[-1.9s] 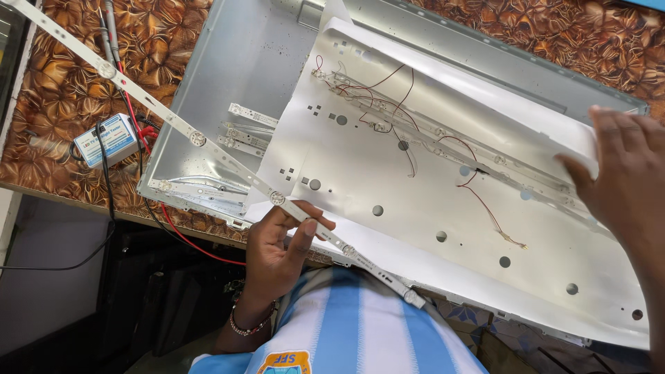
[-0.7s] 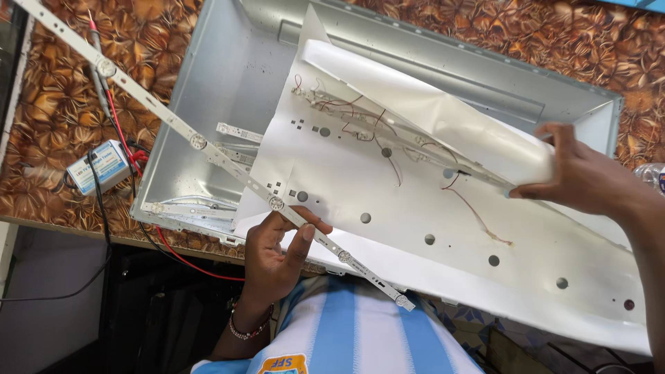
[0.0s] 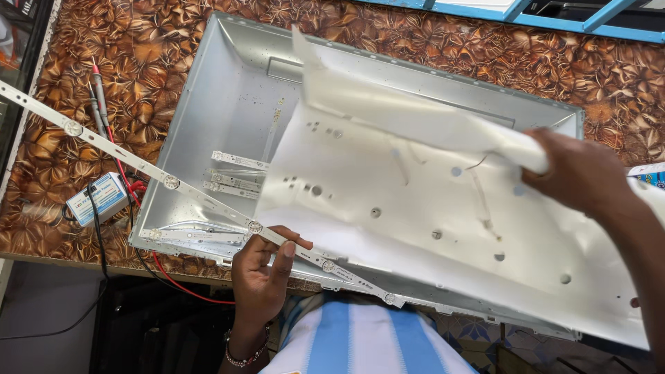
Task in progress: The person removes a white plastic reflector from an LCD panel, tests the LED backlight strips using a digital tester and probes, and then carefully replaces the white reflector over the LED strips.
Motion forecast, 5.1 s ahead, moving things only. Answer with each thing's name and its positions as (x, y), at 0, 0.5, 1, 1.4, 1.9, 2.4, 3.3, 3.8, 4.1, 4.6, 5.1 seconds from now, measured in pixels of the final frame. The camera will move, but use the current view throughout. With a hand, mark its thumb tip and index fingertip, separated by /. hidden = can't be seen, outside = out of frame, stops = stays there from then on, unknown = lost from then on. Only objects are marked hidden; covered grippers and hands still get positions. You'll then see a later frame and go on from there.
white reflector sheet: (447, 192) (495, 124) (385, 107) stops
white LED strip with round lenses: (214, 206) (208, 217) (232, 212) (208, 222) (143, 248) (117, 245) (132, 238) (142, 236) (182, 221) (233, 215) (225, 207)
white LED strip with black tape: (192, 236) (192, 236) (192, 236) (326, 237) (300, 231) (337, 163) (319, 152) (380, 130) (366, 118) stops
white LED strip with round lenses: hidden (347, 186) (347, 186) (347, 186) (347, 186) (347, 186) (338, 172) (383, 135) (373, 134) (356, 133) (356, 133)
left hand: (291, 243)/(296, 244) (287, 249)/(292, 247) (305, 246)/(307, 242) (285, 261)/(289, 255) (235, 270)/(242, 266) (210, 261)/(221, 258) (217, 256)/(226, 254) (228, 253)/(232, 253) (258, 242)/(262, 246) (302, 234)/(306, 223) (274, 229)/(284, 221)
right hand: (524, 173)/(525, 136) (578, 129)/(588, 94) unknown

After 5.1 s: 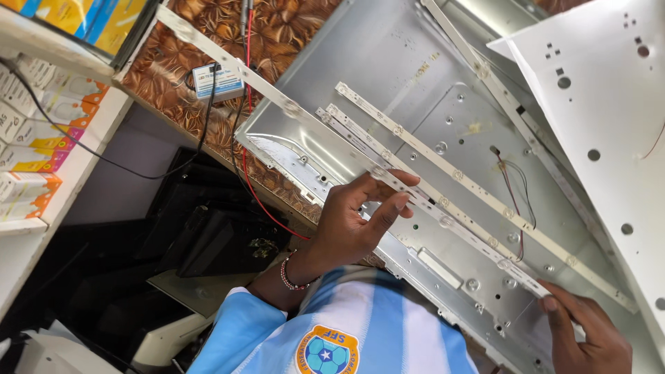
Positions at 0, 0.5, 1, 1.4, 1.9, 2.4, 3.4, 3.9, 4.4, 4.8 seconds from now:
white LED strip with round lenses: (341, 143) (372, 155) (380, 157) (380, 157) (411, 177) (414, 194) (400, 198) (414, 208) stops
red-tipped test probe: hidden hidden hidden hidden hidden hidden outside (356, 175) (395, 177) (404, 214)
black-tipped test probe: (244, 18) hidden hidden hidden hidden hidden outside (300, 204) (346, 209) (358, 203)
left hand: (404, 198)/(411, 193) (402, 197)/(404, 192) (407, 200)/(405, 199) (409, 203)/(411, 195) (420, 227)/(416, 216) (240, 25)/(230, 36) outside (323, 229)/(306, 221) (363, 220)/(350, 231) (385, 216)/(384, 221)
right hand: (548, 300)/(545, 284) (559, 308)/(547, 300) (550, 319)/(542, 309) (542, 319)/(534, 314) (525, 316)/(522, 290) (519, 320)/(515, 300) (419, 286)/(420, 255) (366, 249)/(381, 228) (383, 220)/(396, 214) (368, 261)/(388, 262)

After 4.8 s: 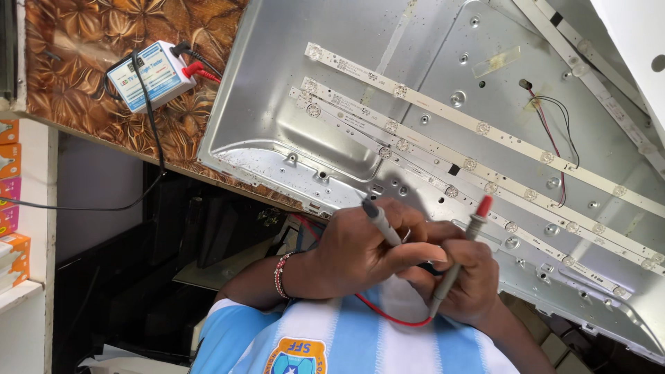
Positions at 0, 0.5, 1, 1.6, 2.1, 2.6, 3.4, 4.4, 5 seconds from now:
blue and white LED tester box: (151, 77) (151, 77) (151, 77) (151, 77) (151, 77) (151, 77) (151, 77) (158, 56) (164, 44)
red-tipped test probe: (460, 255) (603, 284) (590, 283) (524, 283) (540, 261) (505, 251) (461, 290) (500, 289) (495, 280)
black-tipped test probe: (387, 229) (591, 228) (575, 220) (404, 220) (369, 216) (375, 224) (416, 228) (437, 244) (437, 238)
left hand: (432, 253)/(425, 245) (409, 207)/(389, 139) (400, 203)/(384, 147) (419, 234)/(421, 216) (401, 210)/(396, 195) (404, 212)/(397, 199) (424, 247)/(441, 224) (162, 90)/(137, 39) (170, 77)/(142, 15)
right hand: (408, 275)/(429, 264) (551, 268)/(581, 282) (542, 265)/(564, 272) (486, 299)/(488, 263) (548, 262)/(523, 217) (499, 234)/(497, 221) (417, 282)/(414, 276) (457, 277)/(462, 274) (457, 265)/(462, 263)

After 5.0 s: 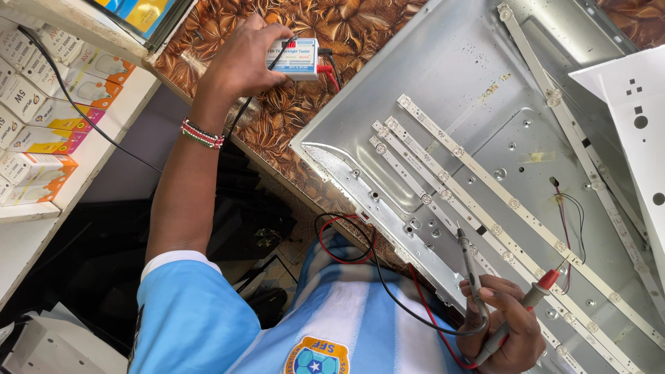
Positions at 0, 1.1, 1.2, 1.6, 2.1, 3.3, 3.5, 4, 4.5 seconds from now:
blue and white LED tester box: (292, 58) (383, 84) stops
red-tipped test probe: (516, 317) (584, 311) (564, 305) (535, 287) (531, 286) (529, 288) (529, 288) (530, 288) (536, 278)
black-tipped test probe: (471, 270) (447, 247) (443, 253) (438, 257) (444, 253) (443, 260) (442, 262) stops
left hand: (283, 82)/(288, 35) (467, 256)/(474, 238) (465, 256)/(466, 241) (457, 255)/(454, 243) (465, 250)/(466, 237) (463, 246)/(465, 223) stops
right hand: (484, 297)/(489, 296) (606, 331)/(568, 282) (557, 297)/(543, 268) (502, 262)/(507, 252) (503, 261)/(504, 254) (498, 264)/(501, 257) (497, 263)/(501, 257) (498, 264)/(501, 256) (496, 254)/(501, 255)

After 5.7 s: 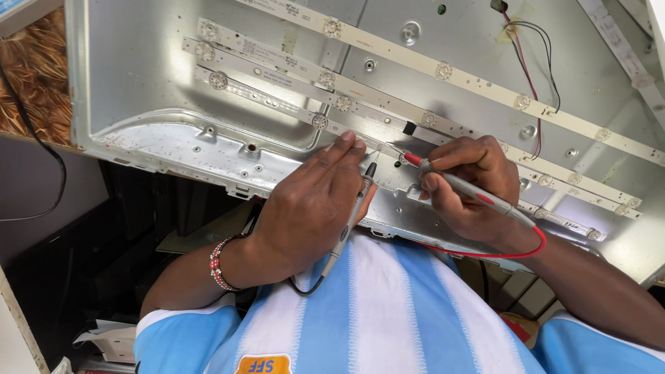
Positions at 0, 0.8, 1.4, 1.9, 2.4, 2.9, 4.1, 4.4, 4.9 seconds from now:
red-tipped test probe: (470, 189) (464, 189) (466, 189) (465, 187) (465, 187) (466, 187) (498, 112) (489, 112) (486, 114)
left hand: (374, 182)/(360, 152) (373, 180)/(359, 160) (375, 178)/(361, 157) (375, 178)/(361, 156) (375, 178)/(361, 156) (375, 178)/(363, 154) (379, 179)/(367, 170) (379, 178)/(368, 166) (379, 177)/(369, 161)
right hand: (429, 176)/(435, 167) (428, 175)/(436, 168) (423, 176)/(435, 165) (421, 175)/(433, 164) (420, 175)/(433, 164) (422, 175)/(435, 163) (464, 115)/(458, 135) (454, 118)/(451, 129) (449, 122)/(445, 126)

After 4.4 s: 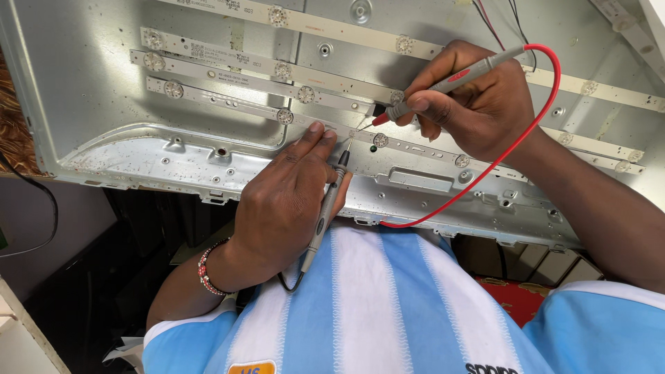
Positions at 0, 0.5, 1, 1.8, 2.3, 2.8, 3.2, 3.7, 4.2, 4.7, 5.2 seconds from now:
red-tipped test probe: (447, 85) (445, 88) (443, 87) (443, 85) (448, 83) (443, 85) (442, 95) (439, 98) (454, 92) (526, 267) (324, 302)
black-tipped test probe: (325, 211) (326, 210) (326, 210) (328, 211) (330, 208) (328, 211) (327, 218) (325, 220) (325, 218) (287, 280) (241, 254)
left hand: (347, 168)/(331, 158) (346, 167)/(332, 152) (346, 168)/(332, 147) (347, 172)/(337, 141) (352, 171)/(335, 176) (351, 176)/(337, 175) (344, 177)/(335, 154) (342, 178)/(333, 161) (343, 179)/(330, 175) (324, 237)/(302, 240) (298, 279)/(272, 243)
right hand: (410, 96)/(413, 108) (407, 102)/(407, 105) (407, 102)/(406, 100) (408, 99)/(406, 108) (414, 99)/(407, 109) (409, 103)/(406, 102) (405, 107)/(407, 112) (406, 111)/(406, 116) (421, 97)/(418, 103) (482, 280)/(458, 264) (269, 304)/(316, 323)

